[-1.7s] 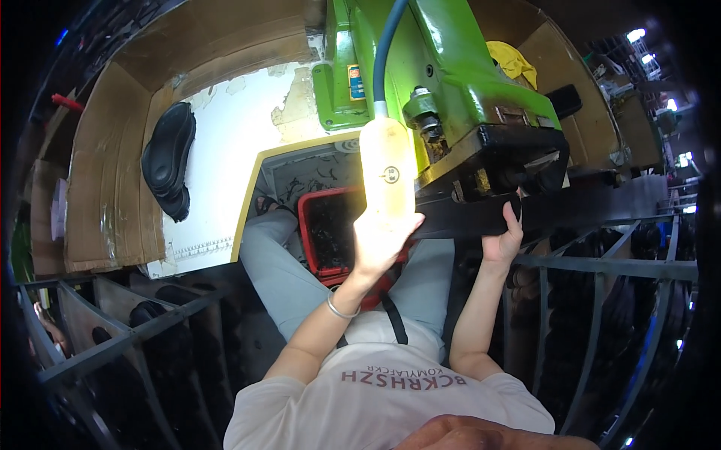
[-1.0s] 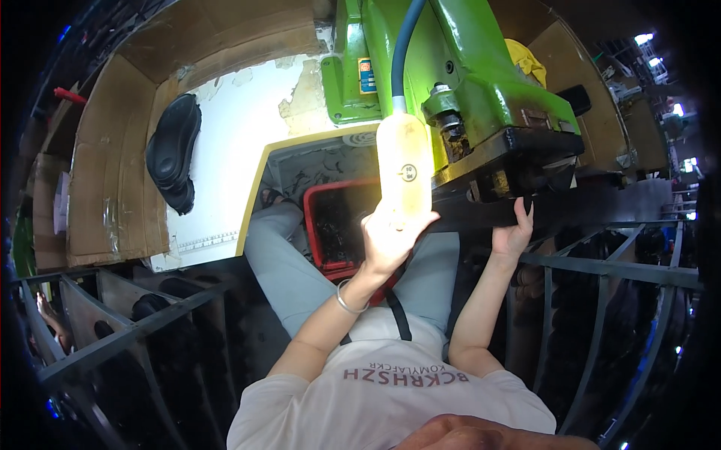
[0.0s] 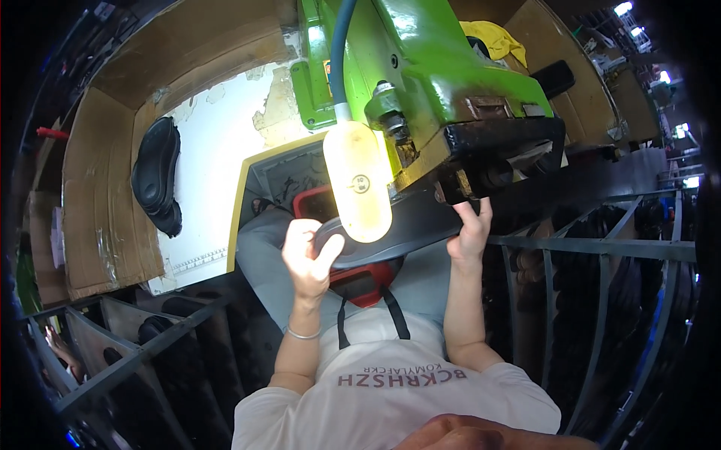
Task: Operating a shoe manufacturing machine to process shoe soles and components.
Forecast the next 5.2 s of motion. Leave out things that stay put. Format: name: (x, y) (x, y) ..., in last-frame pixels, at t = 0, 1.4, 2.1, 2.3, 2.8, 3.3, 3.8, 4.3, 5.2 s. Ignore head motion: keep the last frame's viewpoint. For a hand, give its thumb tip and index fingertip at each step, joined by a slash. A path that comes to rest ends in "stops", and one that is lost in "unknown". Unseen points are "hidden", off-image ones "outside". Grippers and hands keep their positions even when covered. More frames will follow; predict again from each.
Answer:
black shoe sole: (397, 228) (423, 223) (395, 249) (400, 248) (580, 138) (555, 138) stops
black shoe sole: (157, 171) (157, 171) (157, 171) (157, 171) (162, 166) (207, 212) (397, 261) (428, 242) (373, 243)
left hand: (339, 235)/(322, 228) (372, 221)/(367, 205) (384, 293)/(377, 282) (404, 269)/(397, 256) (163, 176)/(144, 174) (194, 243)/(152, 225) (397, 246)/(389, 225) (414, 224)/(407, 209) (334, 276)/(328, 264)
right hand: (456, 193)/(463, 182) (485, 182)/(486, 173) (387, 211)/(407, 174) (392, 219)/(412, 188) (569, 168)/(583, 167) (460, 204)/(467, 184) (397, 284)/(393, 263) (445, 286)/(450, 255) (413, 210)/(417, 185)

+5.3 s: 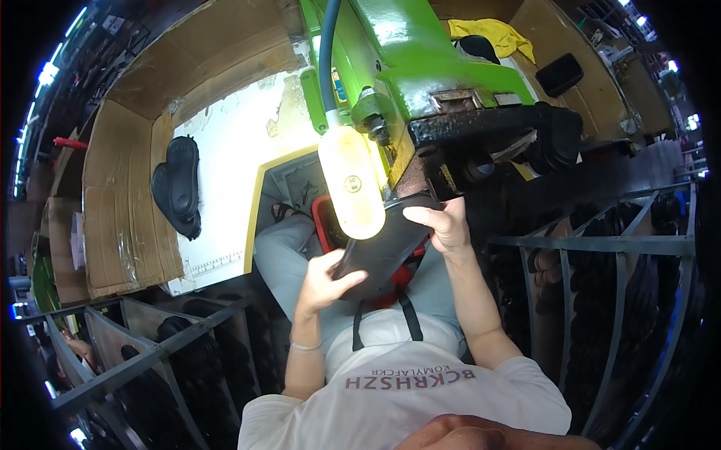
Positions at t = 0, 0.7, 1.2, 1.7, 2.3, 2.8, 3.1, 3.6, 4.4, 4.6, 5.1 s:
black shoe sole: (383, 250) (444, 241) (397, 228) (369, 249) (459, 205) (372, 241) (392, 247) (430, 240) (395, 228) (374, 237) (397, 236)
left hand: (365, 270)/(361, 257) (404, 234)/(393, 213) (352, 230)/(343, 208) (333, 281)/(324, 278) (396, 215)/(382, 206) (316, 262)/(308, 255) (390, 247)/(386, 228) (407, 224)/(399, 208) (334, 238)/(320, 219) (326, 267)/(317, 257) (379, 275)/(373, 259)
right hand: (412, 213)/(414, 184) (492, 265)/(493, 246) (464, 184)/(460, 171) (400, 213)/(403, 194) (527, 176)/(522, 176) (413, 208)/(422, 202) (402, 211)/(414, 201) (451, 267)/(451, 254) (439, 204)/(448, 189) (395, 211)/(418, 181) (392, 244)/(411, 220)

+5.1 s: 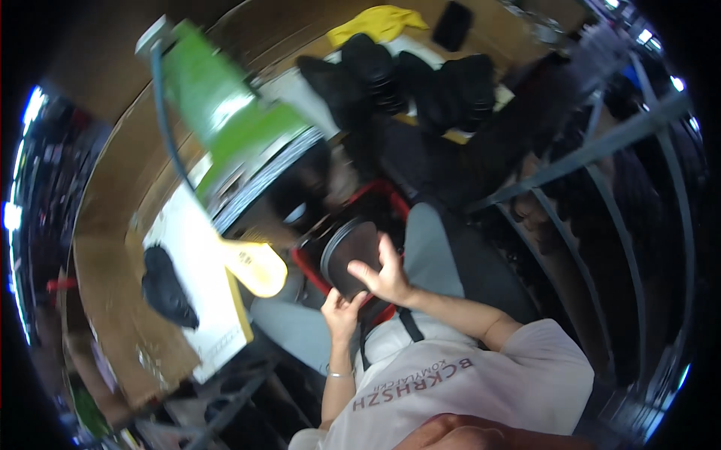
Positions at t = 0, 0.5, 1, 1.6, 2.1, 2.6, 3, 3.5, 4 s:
black shoe sole: (351, 259) (499, 76) (473, 76) (467, 74) stops
black shoe sole: (169, 286) (164, 274) (194, 299) (384, 264) (399, 244) (379, 225) (328, 274) (378, 255) (394, 230)
left hand: (364, 293)/(353, 282) (178, 285)/(159, 289) (201, 321)/(164, 321) (370, 245)/(367, 250) (354, 250)/(343, 241) (331, 255)/(321, 243) (290, 303)/(281, 294) (355, 236)/(350, 233) (343, 259)/(326, 245)
right hand: (353, 266)/(363, 236) (500, 82)/(508, 80) (484, 106)/(498, 92) (387, 306)/(381, 286) (451, 255)/(441, 228) (421, 161)/(412, 144) (365, 224)/(359, 198) (378, 256)/(379, 229) (437, 206)/(432, 193)

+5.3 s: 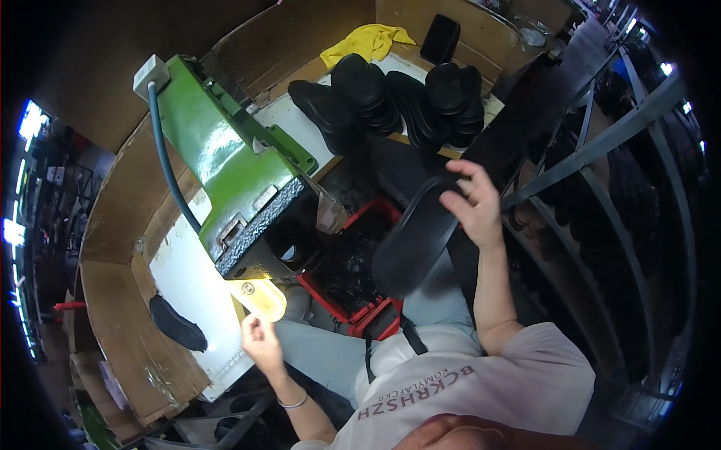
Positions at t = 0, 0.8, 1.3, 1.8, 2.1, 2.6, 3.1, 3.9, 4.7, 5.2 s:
black shoe sole: (447, 89) (447, 89) (449, 82) (463, 89) (420, 111) stops
black shoe sole: (417, 236) (412, 98) (412, 98) (412, 98) (412, 98) hidden hidden hidden hidden hidden
black shoe sole: (177, 323) (177, 323) (174, 324) (169, 319) (246, 310) (373, 289) (390, 266) (346, 268) (337, 286) (356, 289)
left hand: (264, 316)/(261, 312) (269, 312)/(261, 309) (199, 335)/(185, 337) (189, 323)/(176, 332) (244, 342)/(211, 337) (355, 277)/(348, 265) (346, 267)/(340, 260) (316, 307)/(301, 297) (302, 320)/(289, 312) (347, 276)/(336, 265)
right hand: (442, 192)/(448, 166) (435, 113)/(422, 117) (458, 99)/(445, 79) (461, 129)/(462, 123) (422, 216)/(412, 197) (387, 316)/(378, 299) (432, 283)/(424, 254) (391, 230)/(390, 204) (370, 244)/(373, 219) (347, 264)/(344, 240)

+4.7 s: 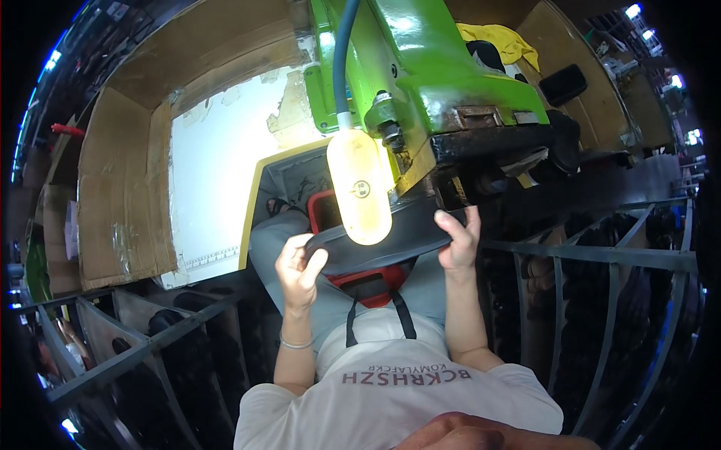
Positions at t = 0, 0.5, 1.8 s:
black shoe sole: (381, 236) (396, 255) (363, 242)
left hand: (323, 252)/(313, 237) (395, 232)/(389, 215) (314, 238)/(309, 220)
right hand: (439, 215)/(451, 194) (406, 222)/(414, 198) (436, 201)/(436, 186)

